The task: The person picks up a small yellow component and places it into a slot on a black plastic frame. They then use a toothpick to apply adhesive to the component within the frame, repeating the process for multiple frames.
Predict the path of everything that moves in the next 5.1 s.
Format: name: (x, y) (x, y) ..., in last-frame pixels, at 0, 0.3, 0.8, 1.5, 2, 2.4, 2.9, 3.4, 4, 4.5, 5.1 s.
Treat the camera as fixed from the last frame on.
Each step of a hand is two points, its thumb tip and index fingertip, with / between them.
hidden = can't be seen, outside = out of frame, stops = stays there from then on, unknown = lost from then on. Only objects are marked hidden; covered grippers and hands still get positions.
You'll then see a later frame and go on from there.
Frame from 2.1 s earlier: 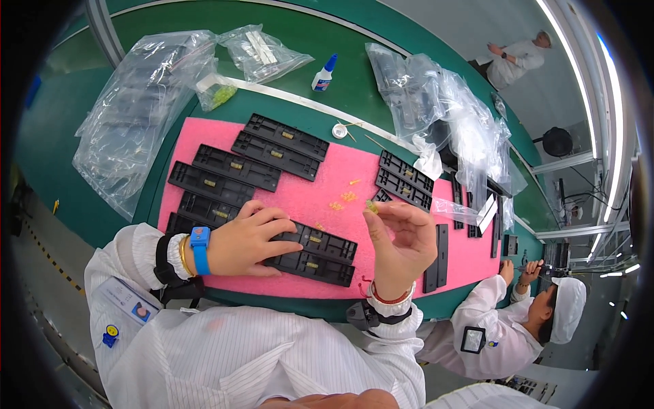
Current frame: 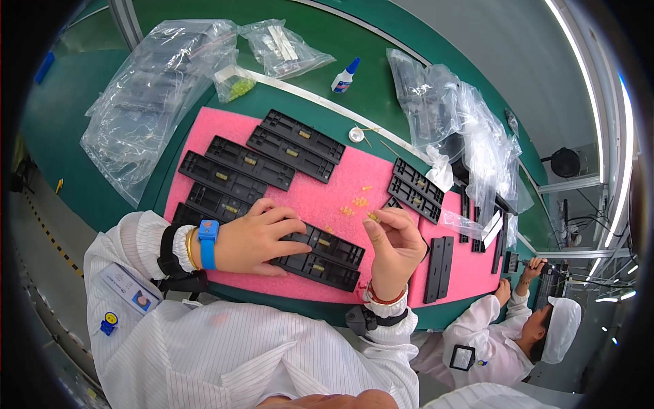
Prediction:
small yellow component: (373, 218) (368, 221) (362, 225) (357, 224) (353, 209) hidden hidden hidden hidden hidden hidden
black plastic frame: (395, 207) (395, 207) (395, 207) (395, 207) (395, 207) (395, 207) (395, 207) (395, 207) (405, 231) (398, 235) (325, 229)
right hand: (362, 224)/(373, 213) (358, 228)/(374, 221) (347, 230)/(361, 220) (347, 226)/(360, 224) (353, 214)/(361, 211) (343, 221)/(350, 217) (344, 221)/(350, 218) (383, 216)/(388, 210) (410, 253)/(422, 238) (403, 260)/(415, 250) (394, 223)/(399, 209)

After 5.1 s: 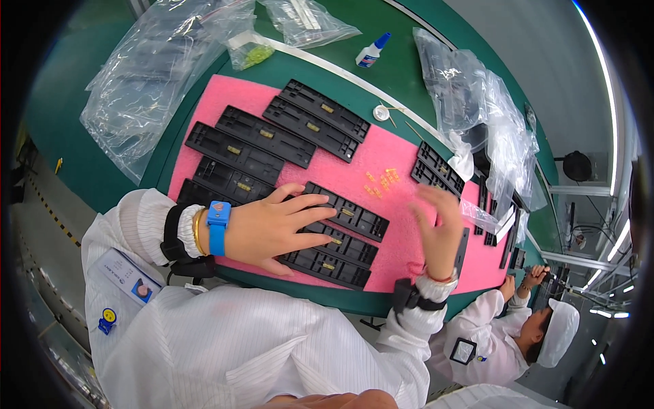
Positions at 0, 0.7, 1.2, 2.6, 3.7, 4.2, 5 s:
black plastic frame: (434, 184) (433, 188) (427, 192) (360, 196) stops
black plastic frame: (441, 169) (441, 169) (441, 169) (441, 169) (437, 206) (408, 163) (408, 163)
right hand: (415, 210)/(421, 195) (431, 203)/(444, 183) (426, 207)/(435, 199) (421, 193)/(425, 179) (440, 229)/(457, 216) (437, 182)/(448, 173) (397, 113)/(402, 110)

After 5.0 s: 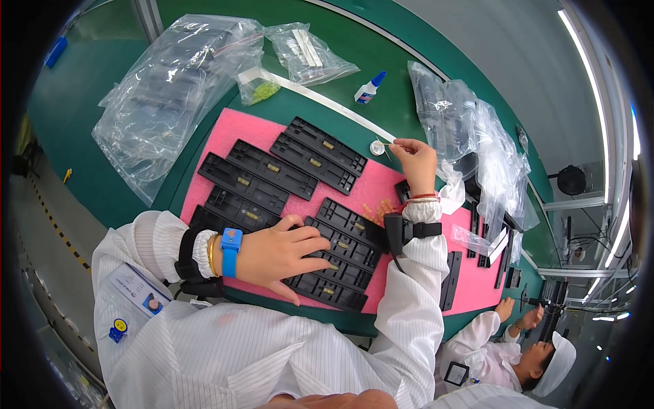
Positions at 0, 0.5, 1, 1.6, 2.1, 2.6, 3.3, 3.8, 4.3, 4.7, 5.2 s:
wooden toothpick: (387, 144) (385, 146) (389, 151) (388, 150) (385, 152) (382, 154) (385, 156) (389, 158) (387, 161) (383, 166) (388, 167)
right hand: (392, 146)/(397, 143) (389, 144)/(396, 148) (394, 146)/(398, 152) (389, 148)/(395, 149) (386, 152)/(390, 150) (391, 153)/(395, 153) (392, 153)/(395, 151) (398, 156)/(401, 154) (394, 161)/(397, 160) (390, 172)/(393, 170) (396, 171)/(401, 170)

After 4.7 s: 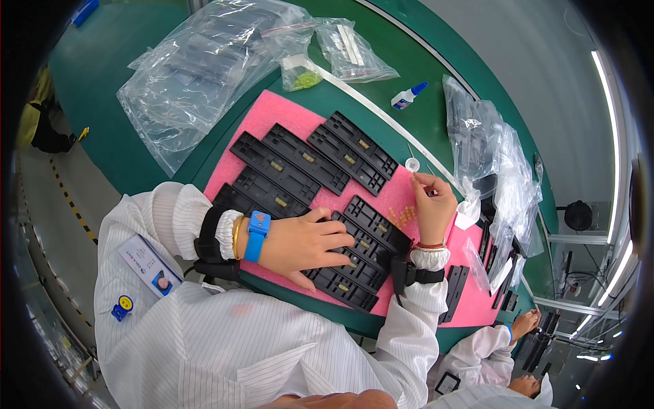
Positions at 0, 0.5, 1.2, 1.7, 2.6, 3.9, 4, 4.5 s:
left hand: (311, 290)/(347, 263) (310, 291)/(347, 263) (307, 291)/(344, 262) (306, 291)/(340, 265) (306, 291)/(340, 267) (326, 274)/(357, 235) (326, 272)/(355, 229) (326, 266)/(347, 221)

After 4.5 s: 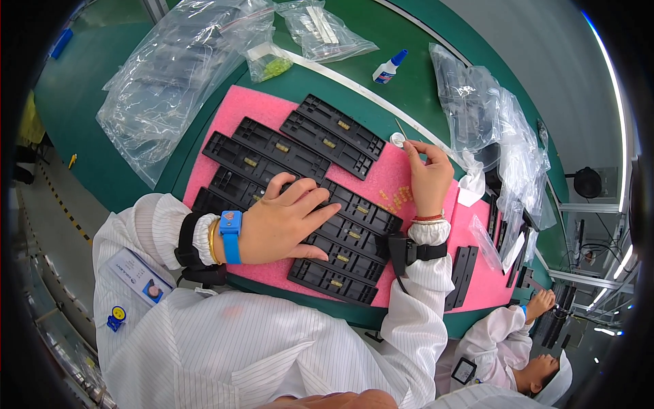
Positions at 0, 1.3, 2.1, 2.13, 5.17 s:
wooden toothpick: (403, 141) (413, 237) (382, 236) stops
right hand: (408, 145)/(410, 145) (407, 240)/(415, 244) (378, 241)/(383, 237) stops

